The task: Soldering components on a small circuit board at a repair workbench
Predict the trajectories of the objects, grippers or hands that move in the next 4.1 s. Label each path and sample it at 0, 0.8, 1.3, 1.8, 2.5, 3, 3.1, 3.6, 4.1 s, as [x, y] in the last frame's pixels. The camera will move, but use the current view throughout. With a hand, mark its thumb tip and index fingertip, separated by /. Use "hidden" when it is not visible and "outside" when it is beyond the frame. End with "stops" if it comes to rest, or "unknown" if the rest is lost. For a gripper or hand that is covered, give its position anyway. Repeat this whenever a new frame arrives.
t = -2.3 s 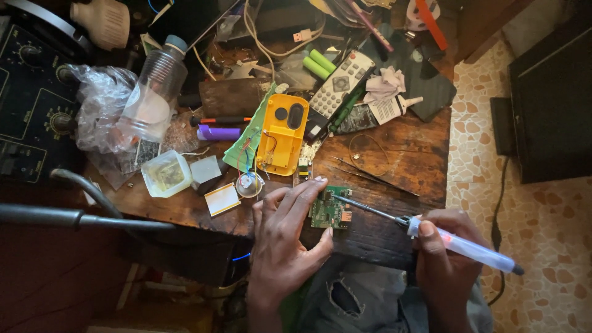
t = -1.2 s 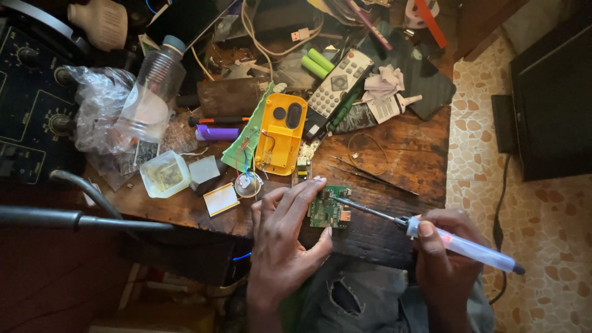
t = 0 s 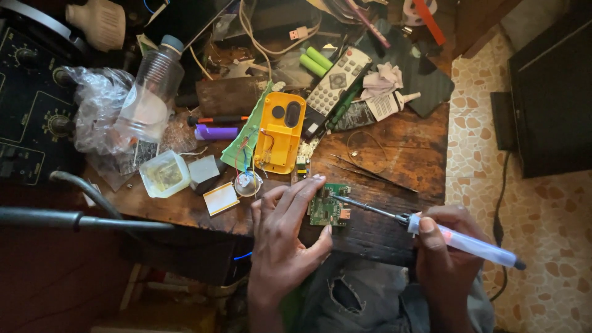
soldering iron with pale lavender handle: [448, 236] [445, 235] [457, 237] [465, 226] [465, 227] [471, 240] [473, 236] [468, 236] [467, 239]
larger green circuit board with USB port: [329, 204] [329, 204] [327, 201] [328, 201] [328, 217] [301, 105] [288, 87] [284, 76] [284, 76]
left hand: [327, 232]/[324, 181] [327, 231]/[324, 181] [332, 226]/[313, 173] [334, 224]/[310, 173] [345, 238]/[311, 202] [324, 129]/[282, 90] [312, 103]/[272, 74] [320, 149]/[293, 112] [318, 198]/[296, 179]
right hand: [425, 219]/[421, 223] [425, 218]/[420, 221] [440, 219]/[434, 219] [468, 227]/[462, 212] [464, 222]/[463, 205] [475, 239]/[466, 213] [476, 234]/[467, 213] [472, 230]/[459, 212] [471, 235]/[453, 217]

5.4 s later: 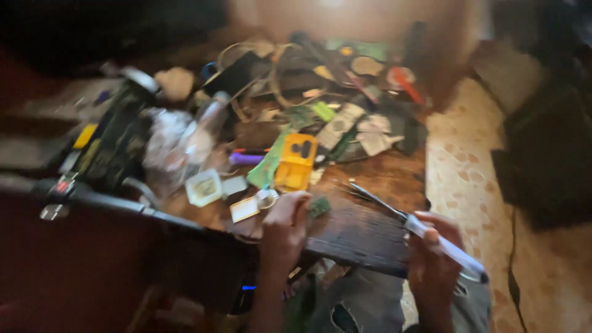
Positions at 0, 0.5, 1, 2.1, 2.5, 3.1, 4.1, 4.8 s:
soldering iron with pale lavender handle: [427, 234] [408, 248] [396, 249] [407, 248] [402, 250] [416, 246] [419, 246] [411, 247]
left hand: [306, 203]/[309, 198] [312, 205]/[309, 194] [316, 211]/[310, 192] [312, 205]/[310, 181] [313, 208]/[310, 188] [314, 212]/[308, 193] [319, 216]/[323, 200] [312, 203]/[310, 195]
right hand: [430, 232]/[417, 218] [393, 245]/[401, 243] [382, 247]/[391, 236] [395, 244]/[402, 233] [389, 245]/[397, 234] [408, 244]/[410, 233] [413, 245]/[417, 233] [402, 244]/[401, 235]

